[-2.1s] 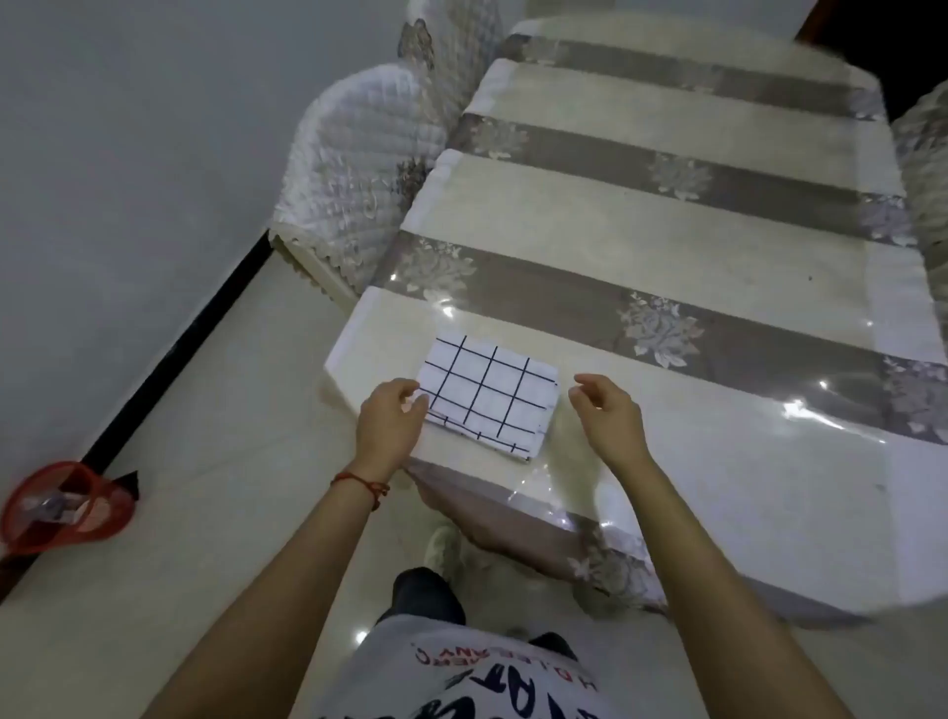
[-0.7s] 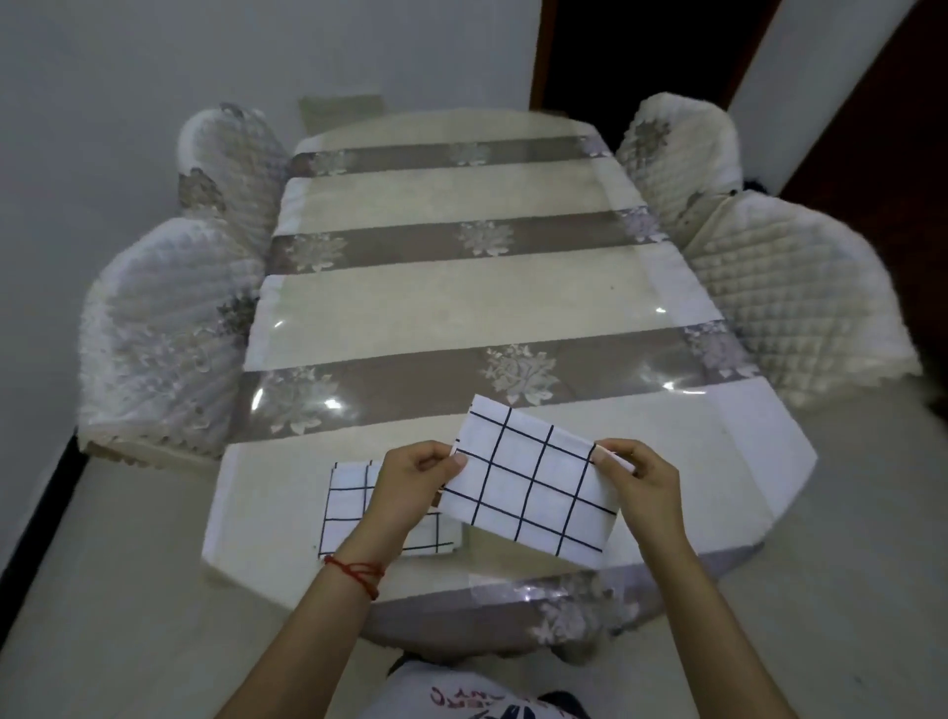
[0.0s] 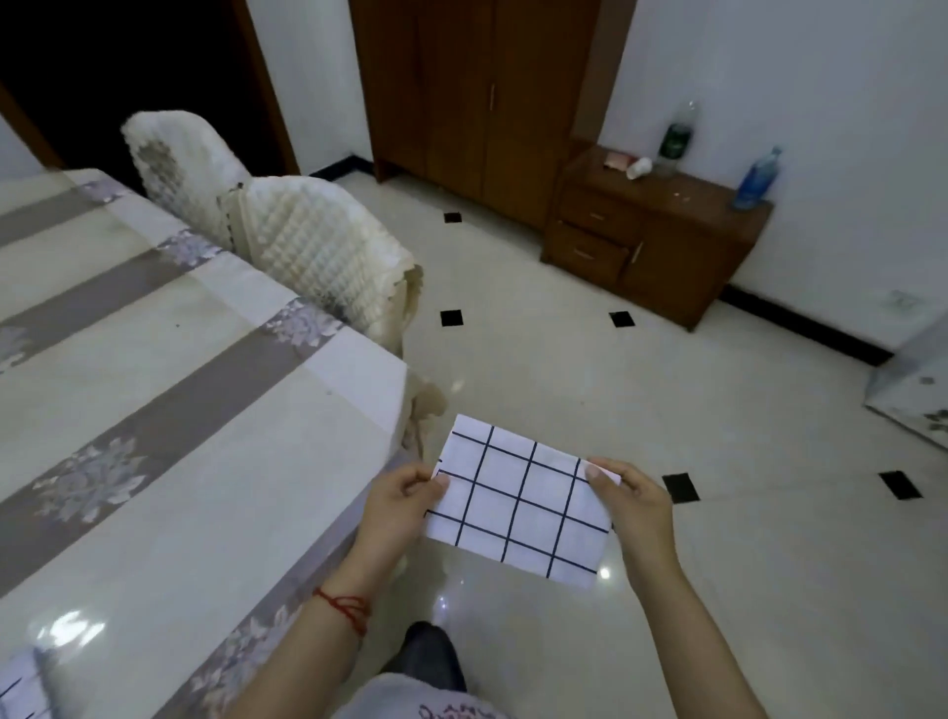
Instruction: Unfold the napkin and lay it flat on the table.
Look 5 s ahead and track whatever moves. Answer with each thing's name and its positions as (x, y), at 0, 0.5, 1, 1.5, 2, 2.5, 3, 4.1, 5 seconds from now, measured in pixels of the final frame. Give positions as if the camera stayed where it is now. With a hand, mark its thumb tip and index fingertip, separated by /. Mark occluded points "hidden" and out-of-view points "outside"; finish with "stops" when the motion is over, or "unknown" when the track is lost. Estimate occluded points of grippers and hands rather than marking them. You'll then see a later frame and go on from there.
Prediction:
white napkin with black grid: (520, 498) (569, 333) (562, 206) (563, 177) (558, 155) (538, 142) (554, 123) (526, 164) (517, 120)
left hand: (446, 472)/(450, 484) (538, 314)/(543, 316) (550, 199)/(560, 199) (525, 172)/(538, 167) (528, 154)/(510, 150) (516, 109)/(522, 123) (546, 123)/(539, 123) (432, 152)/(420, 153) (480, 70)/(498, 69)
right hand: (583, 466)/(585, 460) (635, 323)/(638, 311) (558, 219)/(564, 184) (576, 157)/(586, 171) (550, 125)/(567, 122) (558, 138)/(563, 148) (542, 121)/(545, 116) (534, 98)/(545, 113) (542, 120)/(553, 121)

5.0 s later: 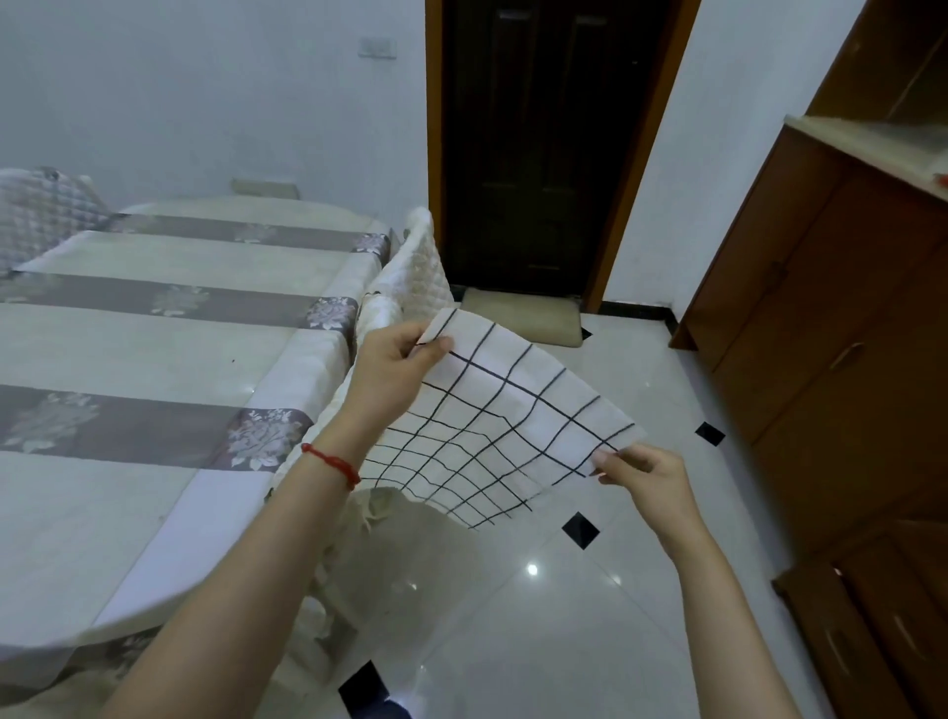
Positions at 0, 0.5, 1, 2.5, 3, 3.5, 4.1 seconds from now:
white napkin with black grid: (486, 430) (506, 443) (452, 331) (339, 291) (319, 295) (317, 295) (310, 278)
left hand: (449, 337)/(447, 354) (454, 361)/(451, 358) (449, 290)/(453, 277) (246, 230)/(259, 228) (204, 272)/(221, 279) (205, 263)/(207, 282) (183, 243)/(202, 248)
right hand: (591, 451)/(593, 469) (486, 357)/(488, 363) (444, 283)/(445, 286) (327, 233)/(338, 235) (299, 222)/(318, 227) (305, 218)/(315, 224) (295, 196)/(295, 193)

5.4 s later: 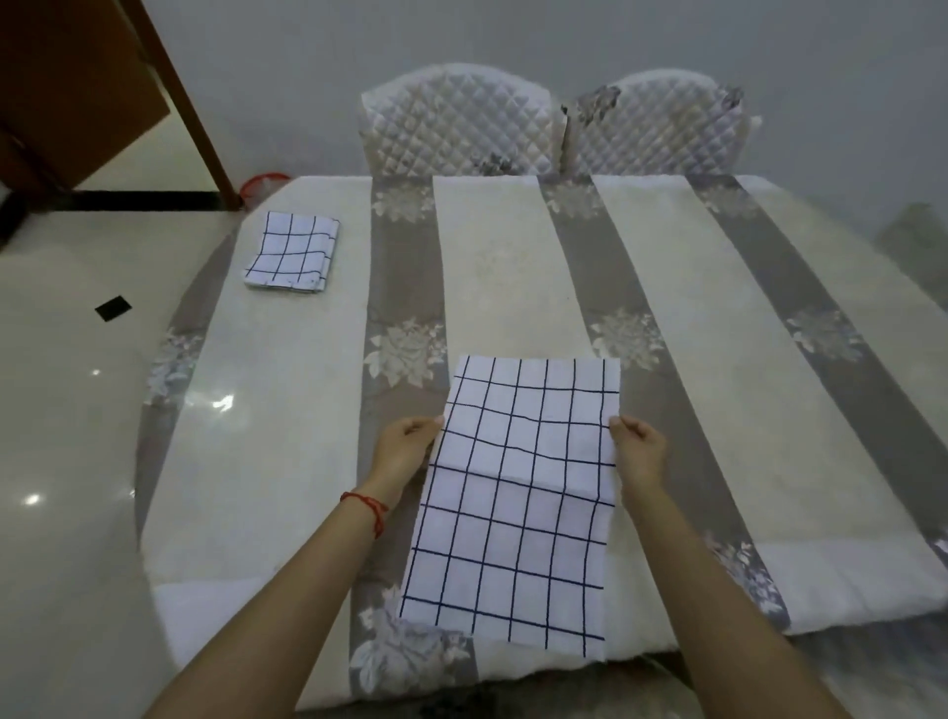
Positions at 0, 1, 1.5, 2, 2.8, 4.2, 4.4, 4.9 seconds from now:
white napkin with black grid: (518, 486) (530, 466) (533, 468) (535, 460) (544, 469) (568, 458) (567, 462) (566, 483)
left hand: (442, 415)/(443, 429) (484, 592)/(486, 558) (497, 645)/(500, 591) (498, 556)/(500, 560) (508, 540)/(506, 547) (488, 527)/(485, 533) (495, 529)/(481, 535) (475, 527)/(478, 524)
right hand: (609, 418)/(610, 416) (612, 494)/(635, 476) (535, 566)/(529, 560) (572, 570)/(555, 517) (541, 534)/(564, 543) (514, 528)/(514, 499) (505, 534)/(506, 542) (495, 542)/(488, 547)

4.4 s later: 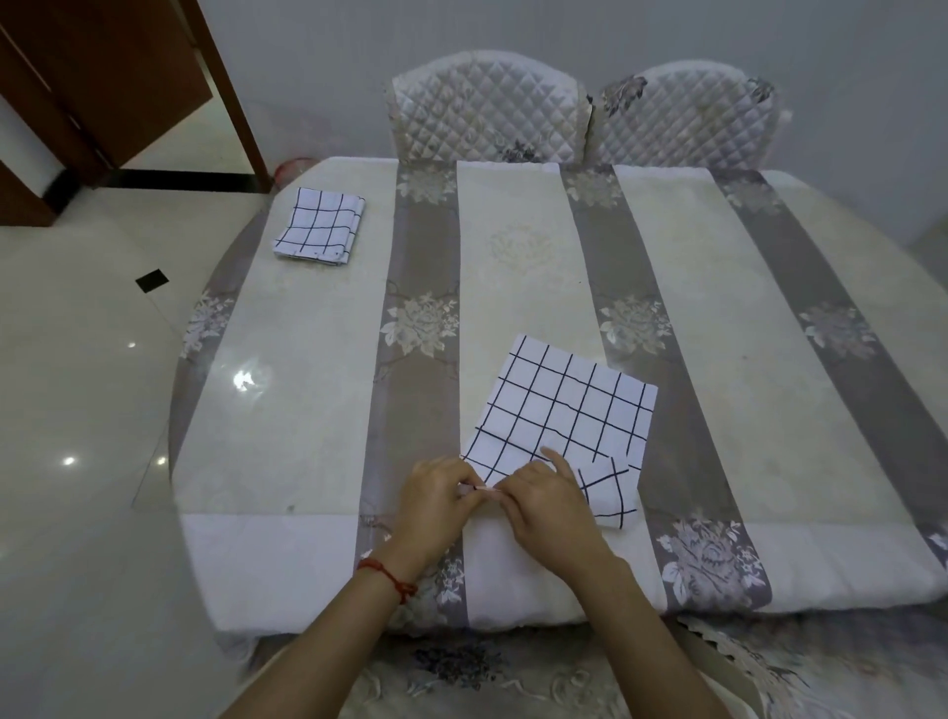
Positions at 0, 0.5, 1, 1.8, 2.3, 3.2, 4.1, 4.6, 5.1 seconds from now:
white napkin with black grid: (563, 427) (560, 444) (560, 451) (559, 447) (500, 445) outside (559, 503) (522, 444) (510, 457)
left hand: (491, 484)/(478, 489) (472, 480)/(475, 476) (479, 476)/(484, 478) (457, 470)/(464, 479) (369, 412)/(381, 424) (336, 619)/(363, 645) (385, 347)/(384, 351) (382, 336)/(377, 336) (501, 416)/(482, 419)
right hand: (500, 488)/(501, 497) (489, 492)/(483, 497) (489, 477)/(479, 478) (506, 472)/(503, 478) (618, 413)/(614, 413) outside (718, 375)/(714, 379) (645, 348)/(632, 349) (504, 435)/(505, 409)

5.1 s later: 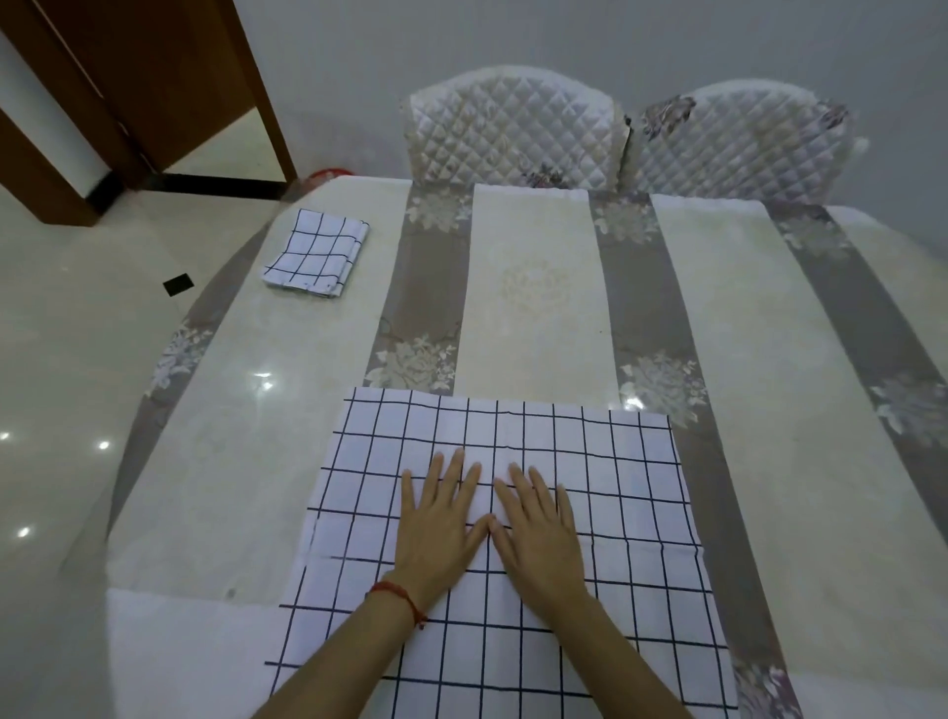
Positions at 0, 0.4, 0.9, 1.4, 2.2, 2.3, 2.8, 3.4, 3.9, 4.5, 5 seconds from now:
white napkin with black grid: (496, 549) (494, 543) (494, 546) (498, 528) (492, 486) (489, 485) (462, 486) stops
left hand: (488, 500)/(470, 492) (479, 489)/(466, 442) (350, 461)/(324, 439) (346, 436)/(328, 455) (343, 389)/(326, 416) (338, 389)/(322, 416) (310, 392)/(294, 417) (306, 397)/(291, 414) (453, 444)/(438, 404) (452, 444)/(433, 402) (441, 449)/(417, 405)
right hand: (490, 522)/(496, 486) (497, 497)/(505, 454) (646, 484)/(668, 472) (658, 466)/(670, 490) (641, 412)/(650, 438) (640, 410)/(646, 431) (615, 415)/(623, 429) (616, 421)/(624, 432) (460, 444)/(458, 409) (481, 445)/(490, 403) (562, 486)/(584, 448)

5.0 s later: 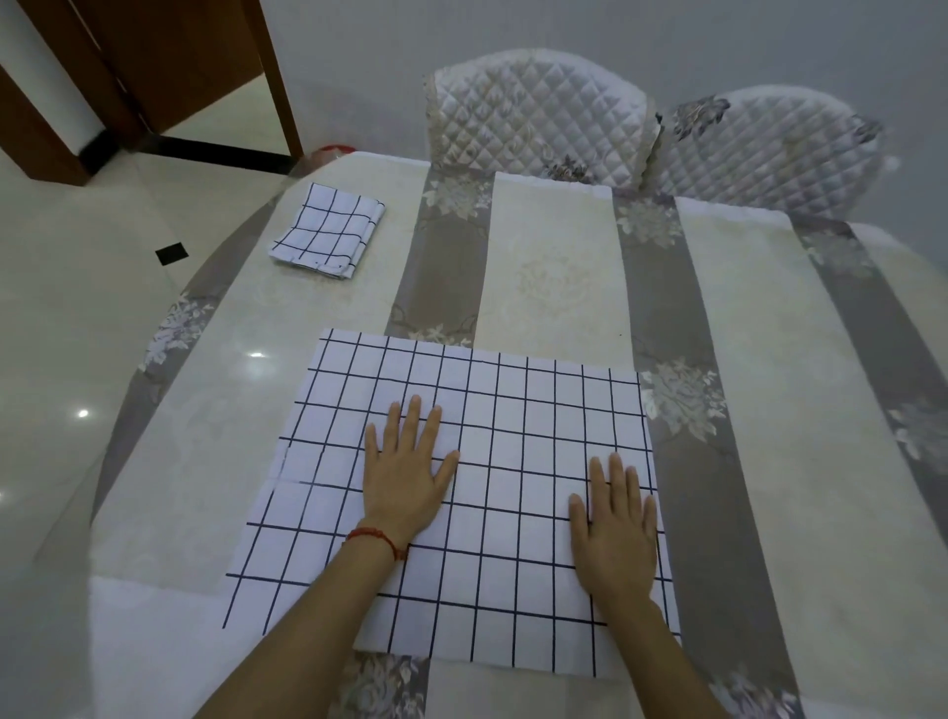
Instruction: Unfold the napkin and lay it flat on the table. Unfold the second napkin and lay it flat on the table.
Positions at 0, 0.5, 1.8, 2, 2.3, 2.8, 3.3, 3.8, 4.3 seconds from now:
white napkin with black grid: (467, 488) (470, 479) (420, 411) stops
left hand: (454, 447)/(430, 400) (383, 465)/(360, 417) outside outside outside outside outside outside outside
right hand: (577, 494)/(602, 455) (575, 491)/(601, 455) outside outside outside outside outside (30, 494)/(23, 509) (135, 344)/(132, 351)

